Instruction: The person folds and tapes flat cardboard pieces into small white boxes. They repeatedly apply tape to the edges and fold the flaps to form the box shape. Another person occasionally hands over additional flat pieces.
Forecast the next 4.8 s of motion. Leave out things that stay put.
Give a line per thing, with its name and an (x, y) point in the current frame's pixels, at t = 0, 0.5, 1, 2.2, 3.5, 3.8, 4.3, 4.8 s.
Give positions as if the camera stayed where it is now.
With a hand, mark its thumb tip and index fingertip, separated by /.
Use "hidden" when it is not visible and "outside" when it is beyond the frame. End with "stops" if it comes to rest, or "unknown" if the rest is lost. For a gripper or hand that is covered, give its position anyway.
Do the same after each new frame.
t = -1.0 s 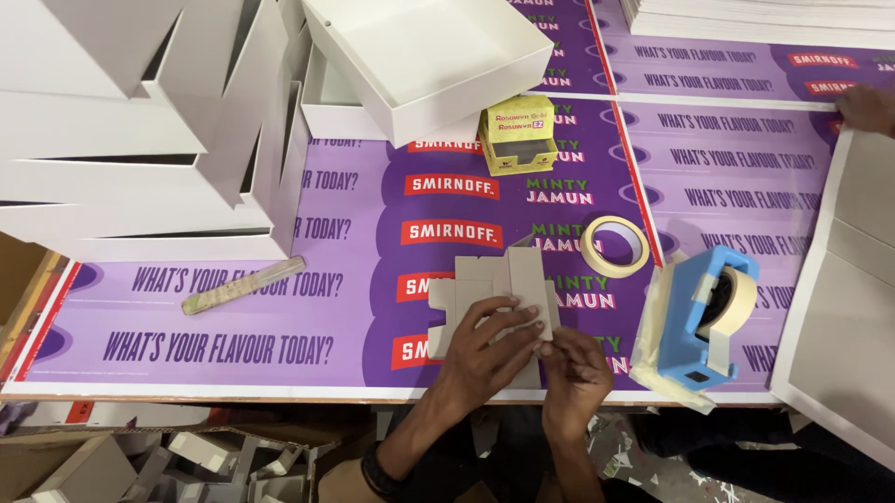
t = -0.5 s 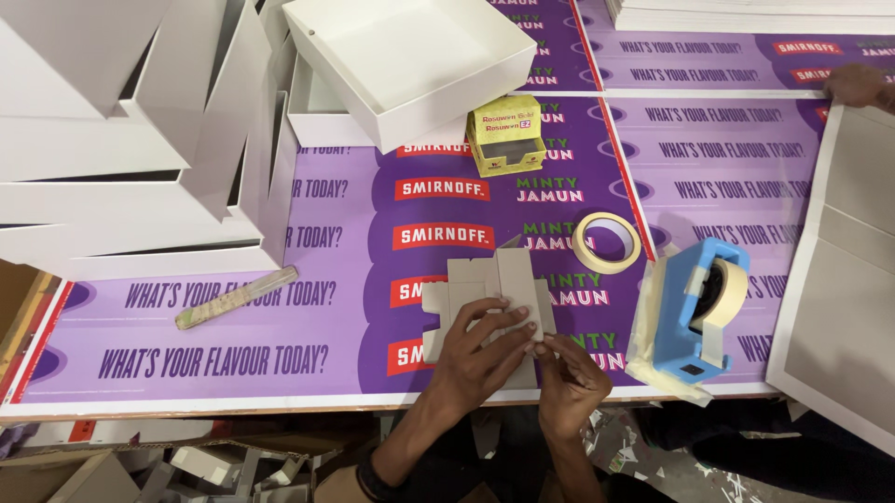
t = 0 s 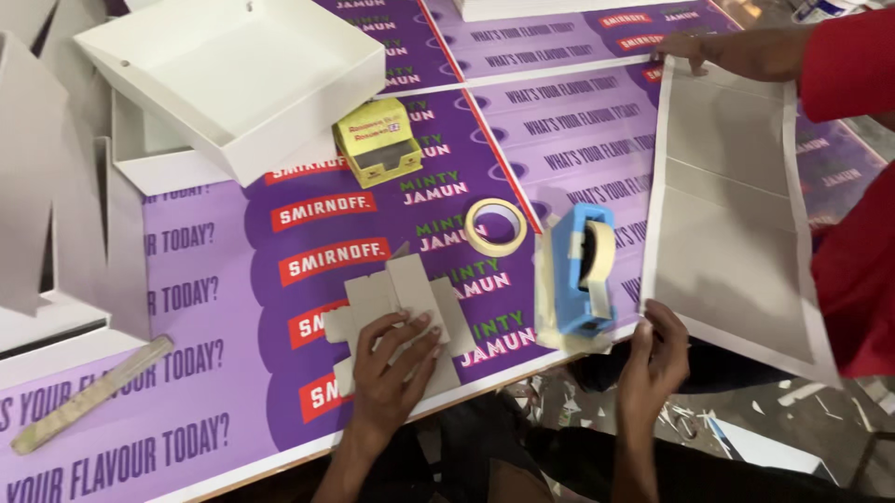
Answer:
grey die-cut cardboard box blank: (397, 324) (405, 323) (401, 322) (394, 337) (399, 333) (388, 330) (390, 329) (386, 339)
small folded white cardboard tab: hidden hidden hidden hidden hidden (486, 313) (456, 330) (470, 369)
left hand: (435, 353)/(436, 334) (433, 348)/(435, 330) (431, 347)/(431, 329) (424, 406)/(425, 321) (439, 363)/(412, 317) (376, 371)/(351, 337) (426, 369)/(413, 350) (430, 368)/(427, 352)
right hand: (639, 328)/(642, 308) (605, 315)/(605, 323) (630, 312)/(658, 291) (513, 403)/(571, 343) (435, 357)/(464, 301) (423, 370)/(486, 309) (435, 362)/(462, 310) (462, 367)/(467, 345)

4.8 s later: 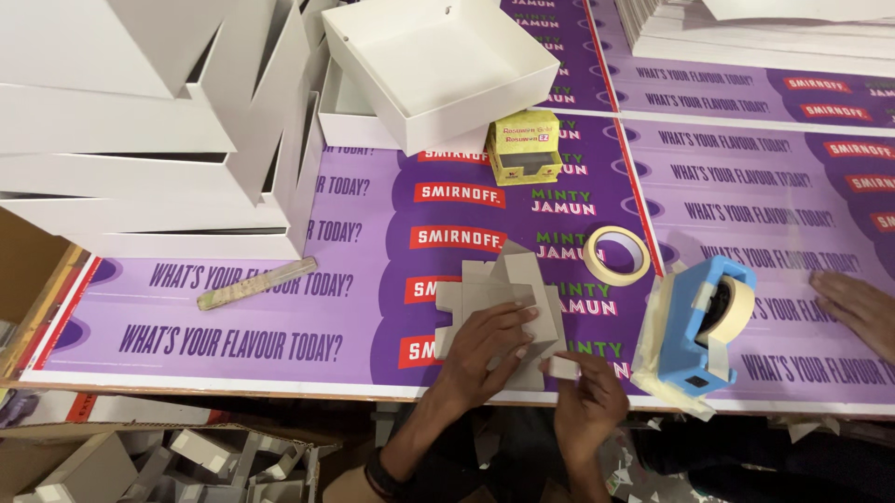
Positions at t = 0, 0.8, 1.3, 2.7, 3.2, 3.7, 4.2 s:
left hand: (529, 352)/(532, 335) (544, 353)/(536, 318) (533, 340)/(540, 315) (510, 348)/(499, 304) (521, 365)/(528, 329) (503, 350)/(517, 329) (506, 346)/(520, 327)
right hand: (554, 363)/(566, 344) (537, 344)/(564, 310) (539, 344)/(570, 312) (512, 389)/(538, 337) (525, 360)/(519, 350) (646, 449)/(695, 421) outside

